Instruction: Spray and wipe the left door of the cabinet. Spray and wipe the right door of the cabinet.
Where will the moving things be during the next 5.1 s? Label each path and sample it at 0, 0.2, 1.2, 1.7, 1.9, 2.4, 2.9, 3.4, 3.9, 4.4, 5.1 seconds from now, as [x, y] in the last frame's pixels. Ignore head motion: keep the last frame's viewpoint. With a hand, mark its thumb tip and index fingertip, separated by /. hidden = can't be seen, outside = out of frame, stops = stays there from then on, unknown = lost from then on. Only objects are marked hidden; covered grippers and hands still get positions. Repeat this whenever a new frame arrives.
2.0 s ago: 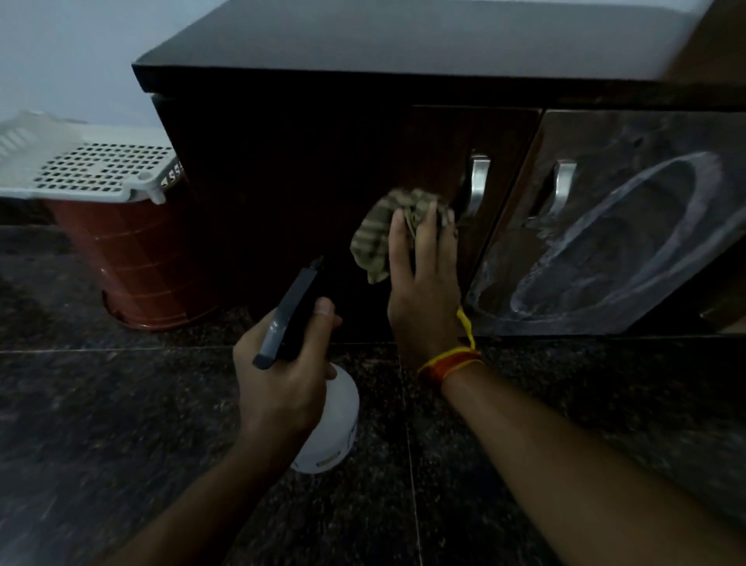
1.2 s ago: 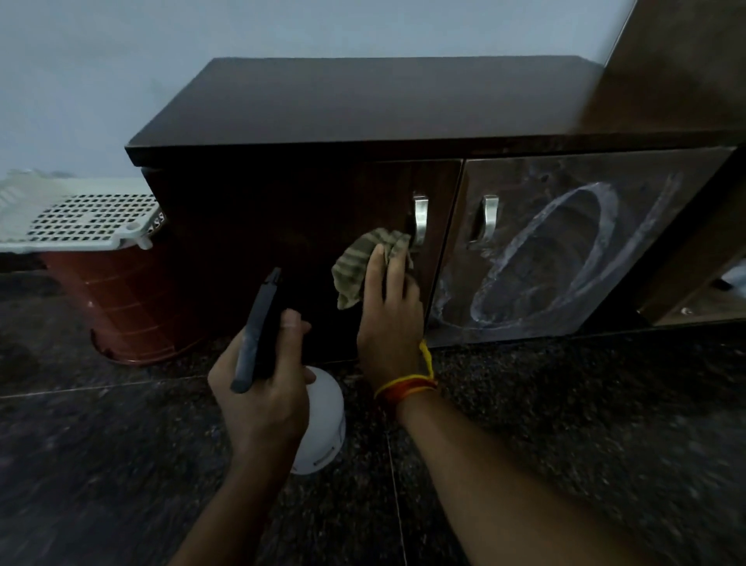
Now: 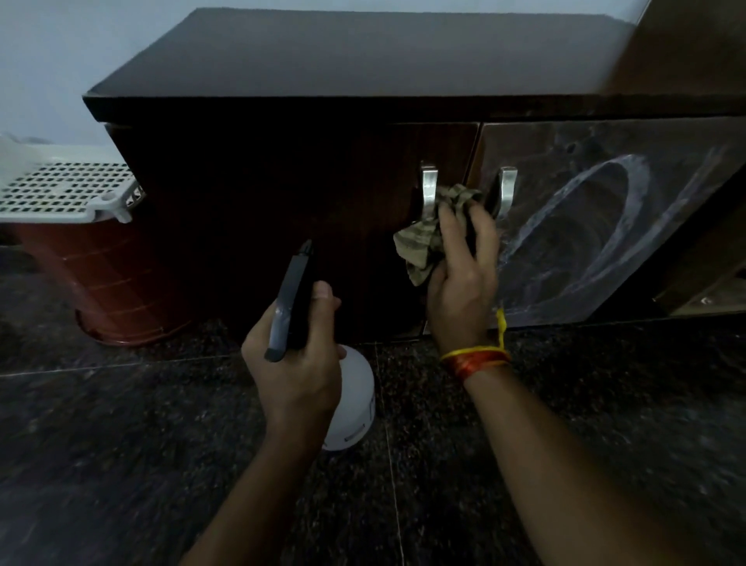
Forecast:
white spray bottle with black trigger head: [351, 389] [359, 391] [347, 398] [340, 403] [321, 413] [253, 420] [277, 425] [276, 406] [398, 417] [564, 421] [657, 425]
green striped cloth: [431, 231] [425, 244] hidden hidden [374, 337] [353, 321] [382, 255] [355, 225] [448, 207] [630, 217] [688, 243]
right hand: [458, 247]/[447, 203] [450, 253]/[448, 223] unknown

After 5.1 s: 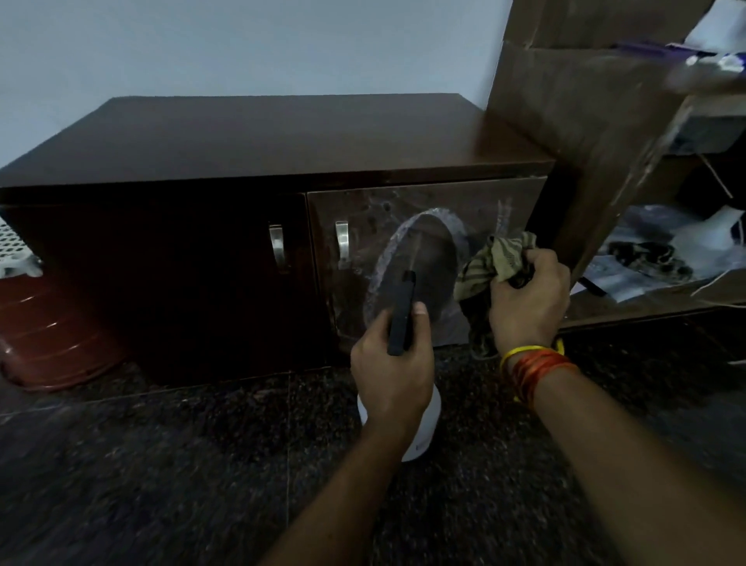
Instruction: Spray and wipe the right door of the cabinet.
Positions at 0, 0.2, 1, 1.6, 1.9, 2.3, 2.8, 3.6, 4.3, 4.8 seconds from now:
white spray bottle with black trigger head: [427, 414] [454, 417] [415, 493] [362, 474] [344, 480] [334, 520] [387, 486] [399, 340] [346, 357] [334, 359]
green striped cloth: [490, 272] [517, 277] [527, 303] [449, 324] [432, 337] [457, 343] [478, 309] [430, 204] [355, 207] [309, 214]
left hand: [421, 304]/[420, 339] [453, 305]/[449, 344] [417, 384]/[413, 421] [351, 367]/[358, 389] [330, 373]/[337, 401] [356, 413]/[343, 449] [400, 386]/[393, 414] [379, 277]/[380, 291] [321, 285]/[329, 311] [304, 287]/[314, 320]
right hand: [506, 269]/[524, 252] [533, 277]/[551, 260] [548, 303]/[565, 285] [466, 324]/[480, 302] [446, 340]/[462, 319] [475, 341]/[493, 323] [492, 313]/[508, 291] [403, 219]/[431, 201] [369, 228]/[359, 212] [313, 236]/[311, 234]

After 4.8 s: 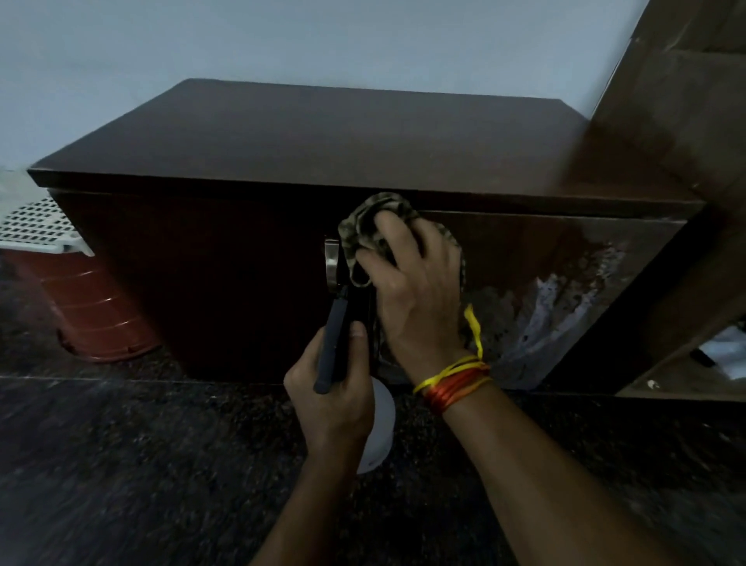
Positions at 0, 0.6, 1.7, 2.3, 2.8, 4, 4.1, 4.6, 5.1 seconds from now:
white spray bottle with black trigger head: [380, 419] [388, 415] [428, 413] [472, 410] [465, 413] [401, 425] [396, 426] [384, 427] [370, 428]
green striped cloth: [373, 233] [485, 257] [565, 244] [662, 243] [632, 262] [468, 267] [454, 270] [438, 272] [442, 265]
left hand: [356, 324]/[362, 364] [363, 316]/[372, 344] [407, 325]/[403, 341] [459, 322]/[442, 336] [445, 328]/[441, 344] [381, 324]/[390, 346] [376, 325]/[386, 346] [363, 322]/[372, 348] [346, 319]/[354, 345]
right hand: [374, 260]/[371, 255] [500, 267]/[514, 230] [533, 283]/[580, 240] [628, 263]/[681, 234] [586, 288]/[624, 265] [435, 306]/[449, 262] [429, 310]/[436, 270] [424, 313]/[423, 276] [429, 301]/[432, 260]

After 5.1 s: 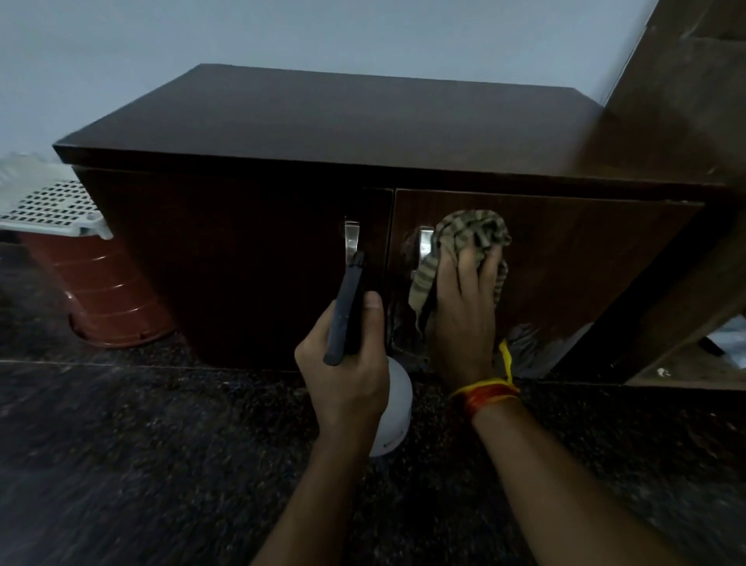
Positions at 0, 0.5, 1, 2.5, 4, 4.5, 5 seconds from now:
white spray bottle with black trigger head: [394, 401] [377, 403] [348, 405] [329, 413] hidden [357, 415] [373, 418]
green striped cloth: [459, 247] [412, 227] [399, 279] [413, 317] hidden [433, 368] [402, 366]
left hand: [372, 294]/[376, 322] [351, 292]/[364, 320] [329, 289]/[344, 313] [309, 314]/[322, 325] unknown
right hand: [445, 283]/[449, 242] [395, 270]/[395, 238] [399, 327]/[394, 288] [402, 376]/[408, 324] unknown

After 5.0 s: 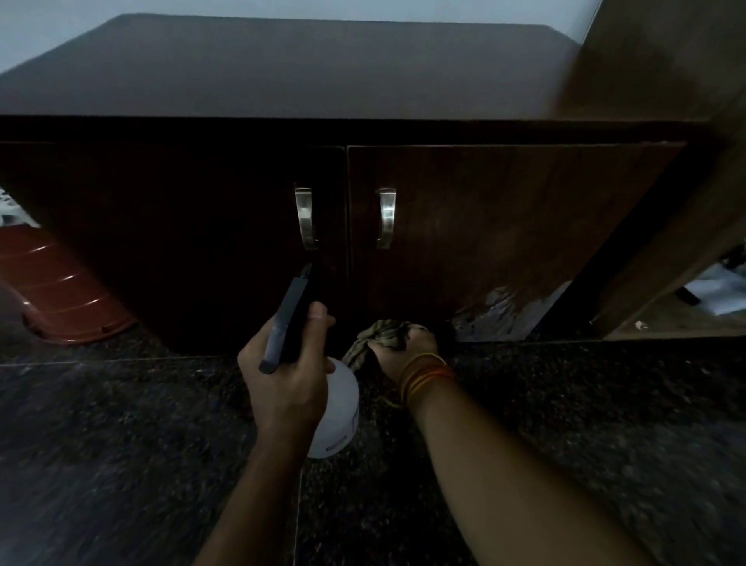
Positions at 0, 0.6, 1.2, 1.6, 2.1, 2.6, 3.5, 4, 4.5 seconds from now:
white spray bottle with black trigger head: [337, 400] [405, 395] [404, 394] [415, 393] [438, 391] [448, 394] [442, 404] [417, 401] [393, 399]
green striped cloth: [380, 340] [490, 301] [517, 297] [518, 312] [540, 311] [532, 303] [526, 328] [515, 334] [504, 340]
left hand: [312, 302]/[329, 311] [385, 297]/[394, 308] [382, 296]/[393, 308] [391, 297]/[402, 309] [417, 296]/[428, 308] [428, 302]/[437, 314] [421, 309]/[432, 321] unknown
right hand: [381, 331]/[386, 337] [462, 291]/[499, 293] [482, 299]/[528, 285] [489, 314]/[533, 309] [512, 312]/[554, 305] [494, 328]/[512, 304] [492, 336]/[532, 327] unknown

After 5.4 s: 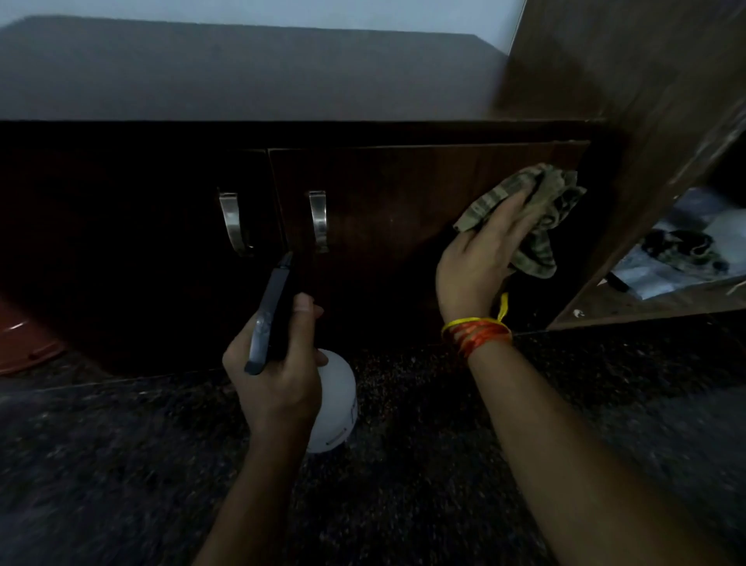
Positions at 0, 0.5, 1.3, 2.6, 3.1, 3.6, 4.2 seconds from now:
white spray bottle with black trigger head: [333, 394] [310, 393] [247, 401] [135, 431] [159, 421] [163, 401] outside
green striped cloth: [527, 210] [406, 188] [306, 223] [226, 277] [225, 273] [251, 303] [170, 281]
left hand: [293, 293]/[314, 303] [263, 289]/[287, 300] [186, 298]/[218, 301] [21, 314]/[93, 301] [60, 308]/[127, 299] [79, 278]/[119, 291] outside
right hand: [477, 233]/[534, 186] [374, 213]/[385, 172] [299, 243]/[314, 208] [238, 276]/[242, 255] [235, 266]/[245, 251] [261, 309]/[252, 274] [181, 264]/[184, 223]

